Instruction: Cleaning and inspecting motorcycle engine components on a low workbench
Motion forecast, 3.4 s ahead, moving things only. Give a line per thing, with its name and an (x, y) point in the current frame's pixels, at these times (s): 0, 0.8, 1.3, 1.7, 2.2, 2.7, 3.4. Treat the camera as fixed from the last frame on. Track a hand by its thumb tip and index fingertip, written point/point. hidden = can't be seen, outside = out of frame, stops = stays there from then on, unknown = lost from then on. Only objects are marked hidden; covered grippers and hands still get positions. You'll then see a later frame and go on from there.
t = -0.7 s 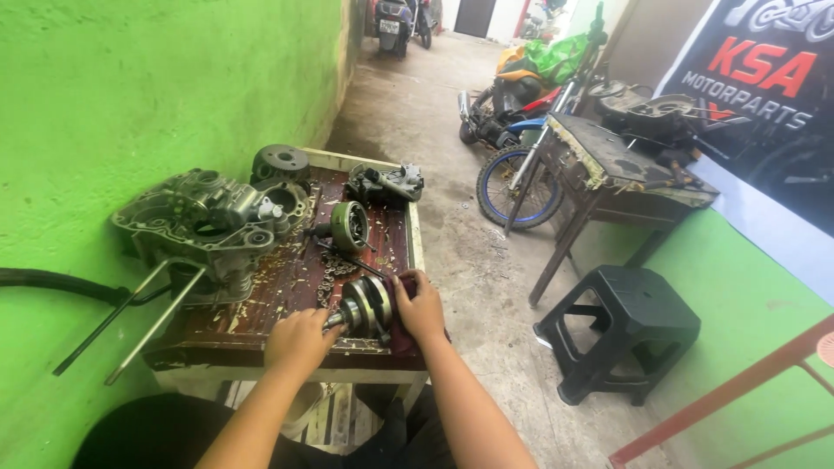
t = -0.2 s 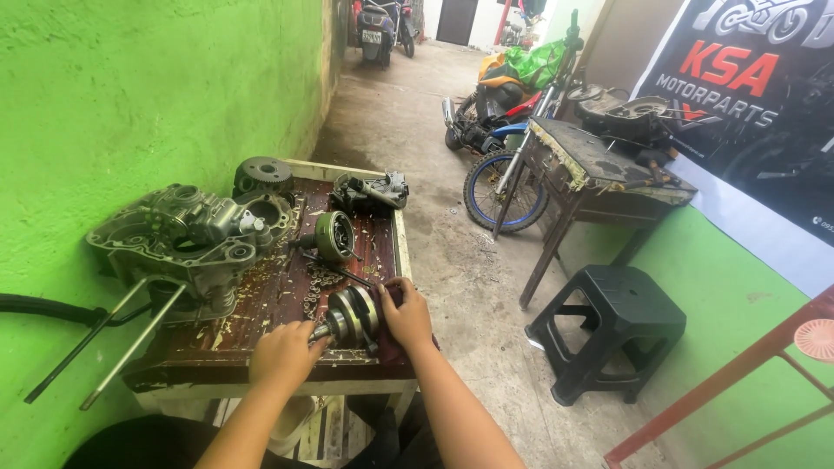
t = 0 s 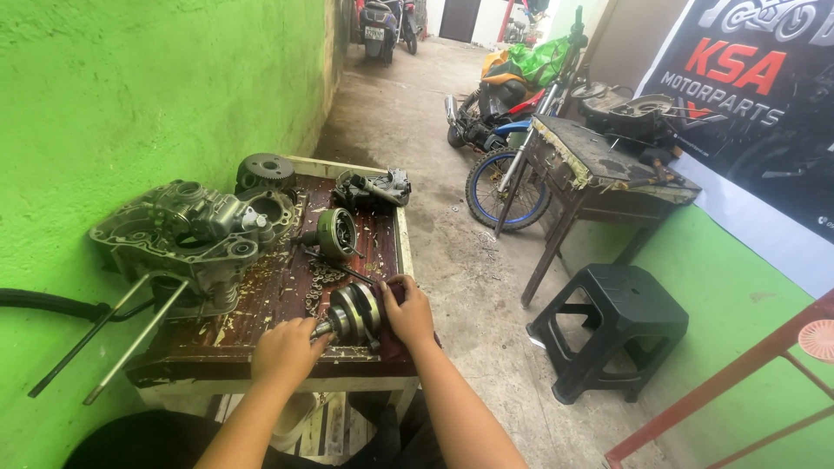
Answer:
steel crankshaft: (353, 314) (353, 313) (353, 314) (336, 324) stops
maroon rag: (395, 339) (392, 341) (391, 337) (374, 347) stops
right hand: (383, 286)/(389, 283) (381, 287)/(387, 284) (381, 286)/(387, 283) (334, 285)/(335, 276) (331, 309)/(330, 297) stops

